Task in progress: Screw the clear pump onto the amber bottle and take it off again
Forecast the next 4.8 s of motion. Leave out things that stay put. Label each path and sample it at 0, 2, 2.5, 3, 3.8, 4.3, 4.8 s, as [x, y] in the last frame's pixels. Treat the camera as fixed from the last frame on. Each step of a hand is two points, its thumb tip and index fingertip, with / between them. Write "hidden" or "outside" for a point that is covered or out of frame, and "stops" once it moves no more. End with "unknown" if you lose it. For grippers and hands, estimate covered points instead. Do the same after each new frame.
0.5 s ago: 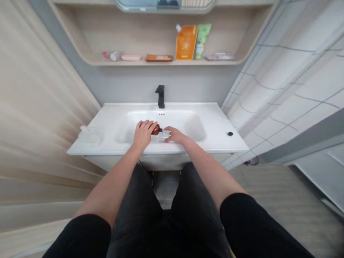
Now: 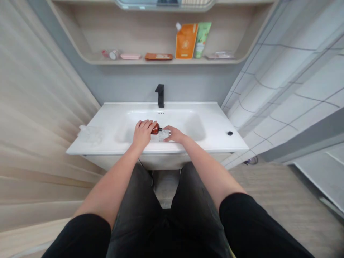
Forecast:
amber bottle: [154, 129] hidden [101, 115] stops
clear square bottle: [164, 134] [209, 129] [208, 131] [209, 131] [182, 157] [172, 169] [171, 168]
clear pump with dip tube: hidden hidden hidden hidden [140, 159] [153, 160] [160, 161]
right hand: [164, 141]/[163, 130] [206, 133]/[212, 125] [205, 133]/[211, 126] [205, 135]/[211, 127] [179, 167]/[184, 147] [168, 180]/[172, 158] [167, 180]/[172, 158]

